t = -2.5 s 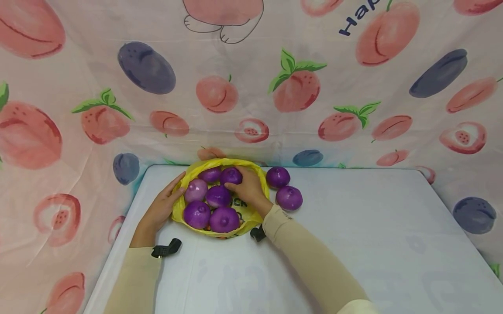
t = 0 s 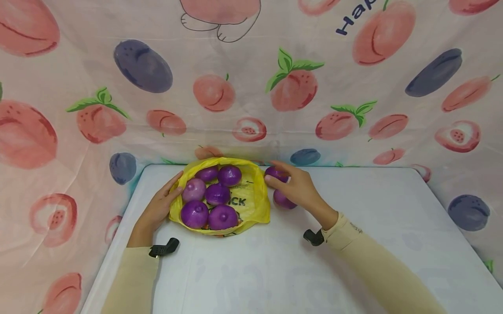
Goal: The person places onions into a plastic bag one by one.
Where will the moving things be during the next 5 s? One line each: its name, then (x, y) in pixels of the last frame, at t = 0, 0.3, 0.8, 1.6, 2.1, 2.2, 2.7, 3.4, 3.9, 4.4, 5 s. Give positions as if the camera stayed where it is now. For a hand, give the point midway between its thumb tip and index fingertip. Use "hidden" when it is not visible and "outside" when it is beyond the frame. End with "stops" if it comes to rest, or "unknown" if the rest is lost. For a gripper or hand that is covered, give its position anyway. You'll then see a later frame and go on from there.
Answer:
purple onion: (284, 200) (284, 200) (284, 200) (286, 197) (286, 197) (286, 197) (286, 196) (287, 196) (283, 194) (274, 191) (264, 184)
right hand: (270, 171) (285, 173) (294, 183) (290, 190) (288, 192) (287, 192) (286, 193) (287, 192) (284, 190) (276, 187) (264, 181)

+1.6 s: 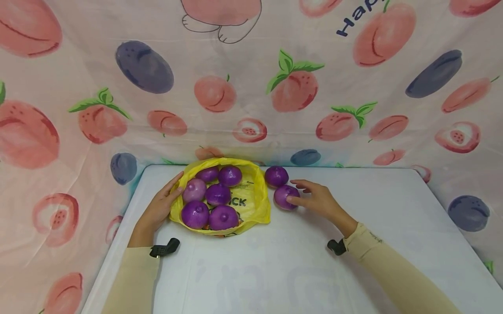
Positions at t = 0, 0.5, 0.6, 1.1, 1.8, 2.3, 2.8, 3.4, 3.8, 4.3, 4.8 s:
purple onion: (286, 197) (286, 197) (286, 197) (286, 197) (287, 196) (283, 194) (275, 191) (265, 185) (256, 181) (250, 180) (243, 180)
right hand: (290, 190) (288, 193) (288, 193) (287, 194) (287, 193) (285, 191) (276, 188) (265, 181) (256, 178) (249, 176) (243, 177)

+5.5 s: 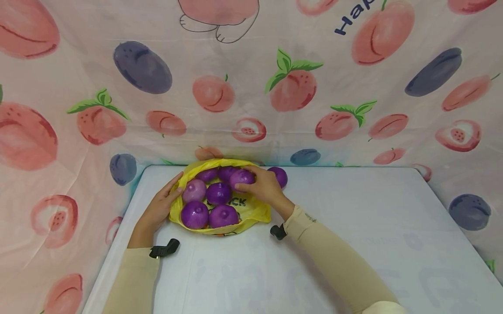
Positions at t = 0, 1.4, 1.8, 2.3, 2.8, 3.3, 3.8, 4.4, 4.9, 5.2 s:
right hand: (241, 177) (239, 181) (240, 181) (241, 179) (250, 176) (263, 171) (273, 172) (277, 175) stops

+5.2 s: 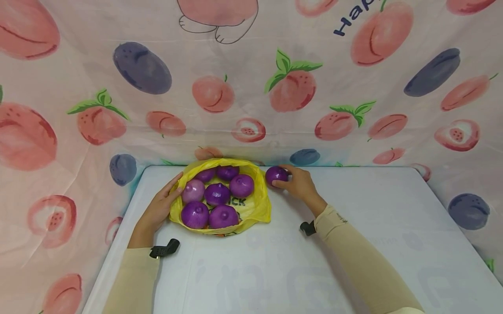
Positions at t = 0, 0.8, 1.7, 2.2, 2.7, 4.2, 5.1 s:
purple onion: (276, 177) (277, 179) (263, 185) (251, 194) (243, 197) (241, 202) (242, 204)
right hand: (278, 174) (278, 176) (263, 184) (251, 193) (243, 195) (240, 201) (242, 200)

